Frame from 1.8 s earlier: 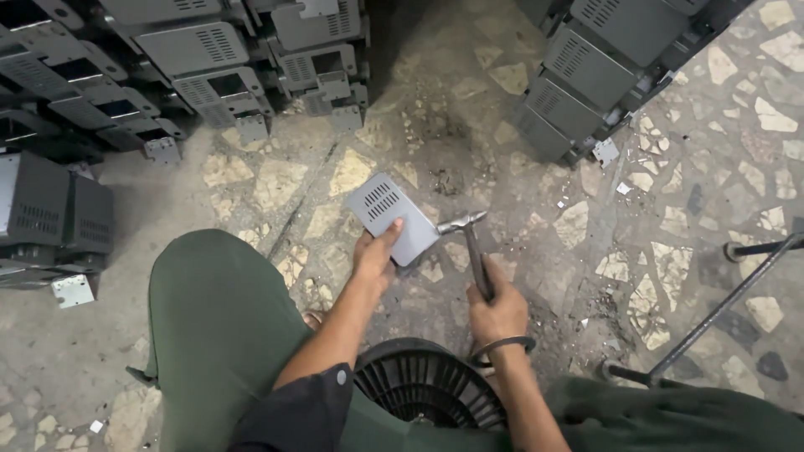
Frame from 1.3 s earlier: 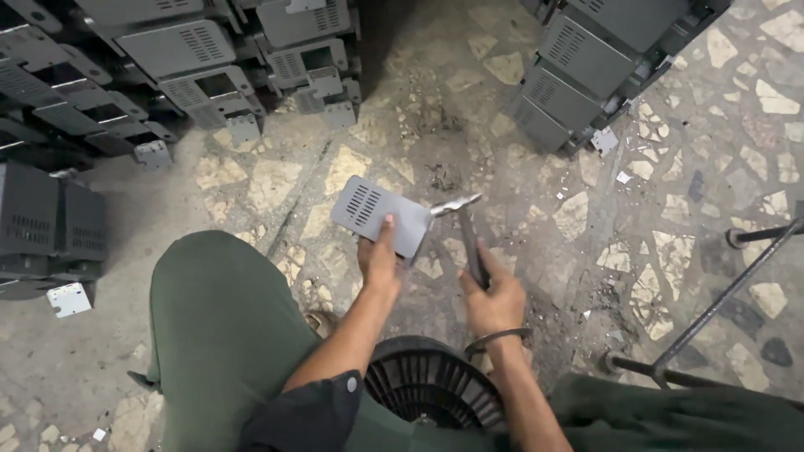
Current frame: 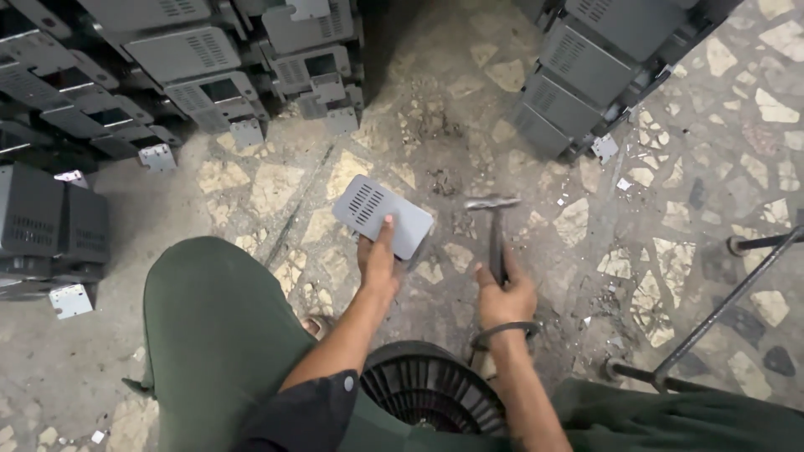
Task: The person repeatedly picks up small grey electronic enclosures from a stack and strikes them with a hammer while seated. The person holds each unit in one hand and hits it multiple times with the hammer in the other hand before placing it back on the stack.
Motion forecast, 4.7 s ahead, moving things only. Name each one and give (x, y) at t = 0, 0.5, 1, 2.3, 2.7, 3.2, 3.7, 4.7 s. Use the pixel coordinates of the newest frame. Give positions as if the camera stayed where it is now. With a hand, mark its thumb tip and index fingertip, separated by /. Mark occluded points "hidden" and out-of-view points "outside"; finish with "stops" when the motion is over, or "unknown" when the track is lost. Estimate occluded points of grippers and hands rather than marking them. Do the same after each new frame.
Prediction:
hammer with dark handle: (495, 231) (489, 226) (509, 207) (518, 205) (479, 210) (478, 220) (474, 217) (481, 187)
grey vented metal enclosure: (383, 218) (382, 218) (388, 215) (416, 242) (415, 242) (413, 241) (410, 241) (418, 242)
left hand: (392, 214)/(378, 215) (389, 214)/(377, 218) (393, 213)/(386, 215) (406, 229)/(398, 243) (409, 229)/(402, 244) (405, 229)/(396, 244) (404, 230)/(394, 244) (411, 228)/(400, 242)
right hand: (480, 268)/(503, 248) (466, 260)/(495, 241) (491, 244)/(518, 219) (513, 229)/(532, 214) (482, 241)/(494, 222) (475, 248)/(491, 230) (471, 244)/(487, 226) (483, 231)/(495, 200)

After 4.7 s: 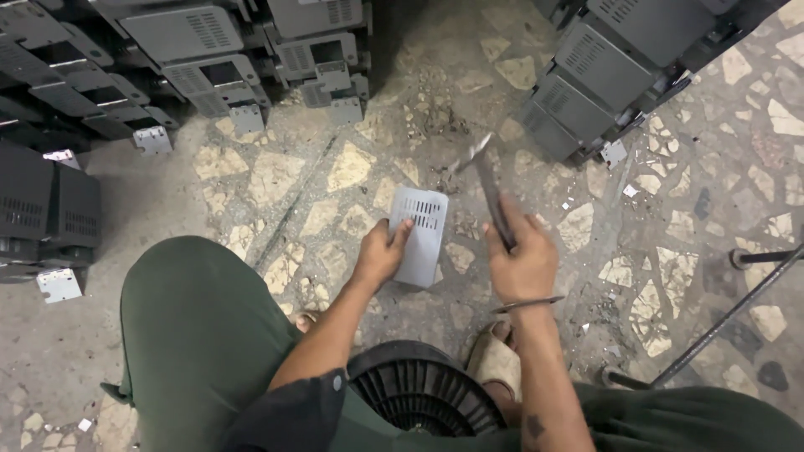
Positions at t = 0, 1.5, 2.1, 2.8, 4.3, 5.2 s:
hammer with dark handle: (487, 185) (463, 234) (459, 229) (445, 231) (461, 241) (464, 240)
grey vented metal enclosure: (417, 236) (415, 226) (399, 247) (382, 216) stops
left hand: (411, 221)/(399, 235) (420, 272)/(415, 261) (370, 184)/(382, 198) (399, 216)/(383, 225) (391, 215)/(380, 222) (392, 214)/(384, 222)
right hand: (486, 230)/(501, 198) (460, 265)/(474, 258) (458, 263)/(468, 254) (446, 260)/(454, 257) (452, 269)/(465, 259) (457, 271)/(472, 256)

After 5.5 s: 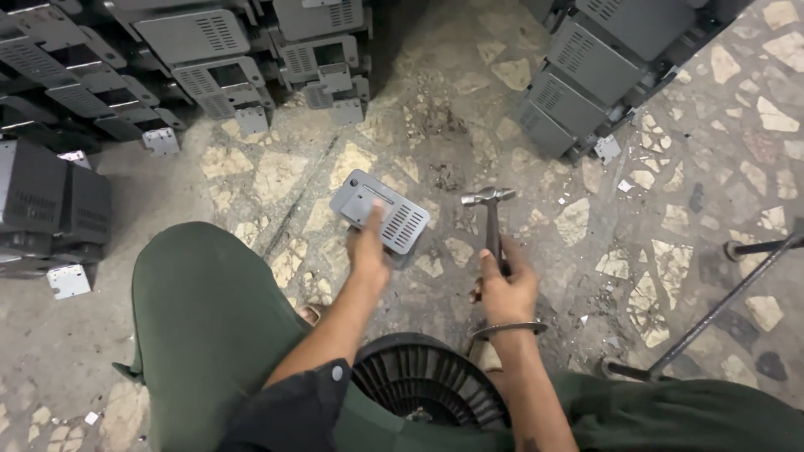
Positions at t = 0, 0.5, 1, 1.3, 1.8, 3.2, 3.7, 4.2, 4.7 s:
hammer with dark handle: (492, 222) (495, 196) (479, 201) (480, 210) (472, 218) (492, 134) (459, 175) (472, 206) (467, 210)
grey vented metal enclosure: (379, 213) (416, 241) (416, 244) (416, 246) (415, 243) (418, 238) stops
left hand: (380, 201)/(373, 211) (410, 217)/(403, 229) (408, 220)/(401, 236) (408, 222)/(400, 237) (405, 220)/(397, 237) (408, 215)/(400, 232) (411, 214)/(401, 234) (408, 216)/(399, 232) (402, 214)/(394, 231)
right hand: (486, 250)/(495, 237) (494, 225)/(505, 213) (488, 229)/(496, 212) (484, 237)/(493, 221) (469, 249)/(480, 235) (495, 160)/(502, 155) (476, 199)/(470, 185) (470, 232)/(481, 219) (466, 234)/(476, 221)

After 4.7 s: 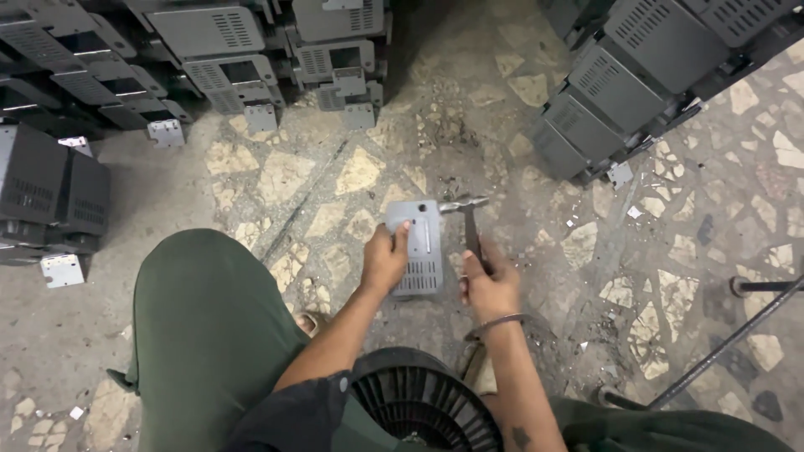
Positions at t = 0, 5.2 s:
left hand: (405, 225)/(395, 241) outside

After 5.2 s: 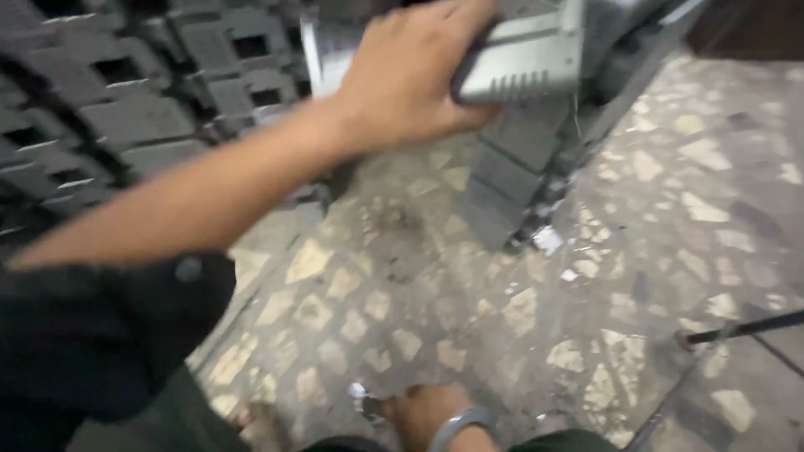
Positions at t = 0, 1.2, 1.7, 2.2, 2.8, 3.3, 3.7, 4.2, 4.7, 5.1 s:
hammer with dark handle: hidden (389, 335) (360, 332) (408, 336) (431, 353) (438, 343) (395, 367) (400, 344) (404, 347) (386, 351)
grey vented metal enclosure: (471, 53) (346, 311) (335, 325) (332, 327) (324, 330) (325, 328) (323, 328) (320, 327) stops
left hand: (484, 116)/(487, 36) (330, 375)/(326, 361) (328, 294)/(327, 308) (308, 318)/(322, 333) (302, 324)/(328, 338) (304, 327)/(331, 338) (301, 328)/(332, 347) (300, 328)/(329, 344) stops

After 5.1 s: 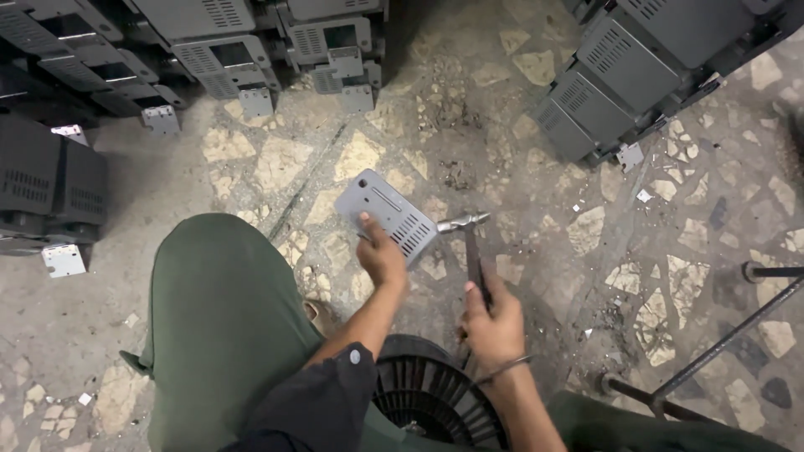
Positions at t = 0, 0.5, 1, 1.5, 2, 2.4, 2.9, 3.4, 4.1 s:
hammer with dark handle: (472, 249) (471, 253) (483, 242) (470, 255) (478, 248) (466, 253) (509, 189) (479, 169) (528, 161)
grey vented metal enclosure: (386, 218) (389, 217) (394, 217) (393, 214) (392, 214) (391, 214) (414, 221) stops
left hand: (372, 214)/(394, 230) (370, 216)/(397, 237) (376, 215)/(400, 235) (376, 214)/(400, 236) (375, 216)/(404, 241) (375, 215)/(404, 231) (411, 209)/(399, 213) (414, 207)/(403, 218) (409, 207)/(403, 219)
right hand: (475, 281)/(486, 262) (469, 291)/(486, 263) (484, 279)/(494, 257) (462, 296)/(477, 272) (459, 288)/(478, 265) (454, 289)/(470, 267) (510, 216)/(522, 201) (493, 185)/(492, 172) (511, 184)/(519, 185)

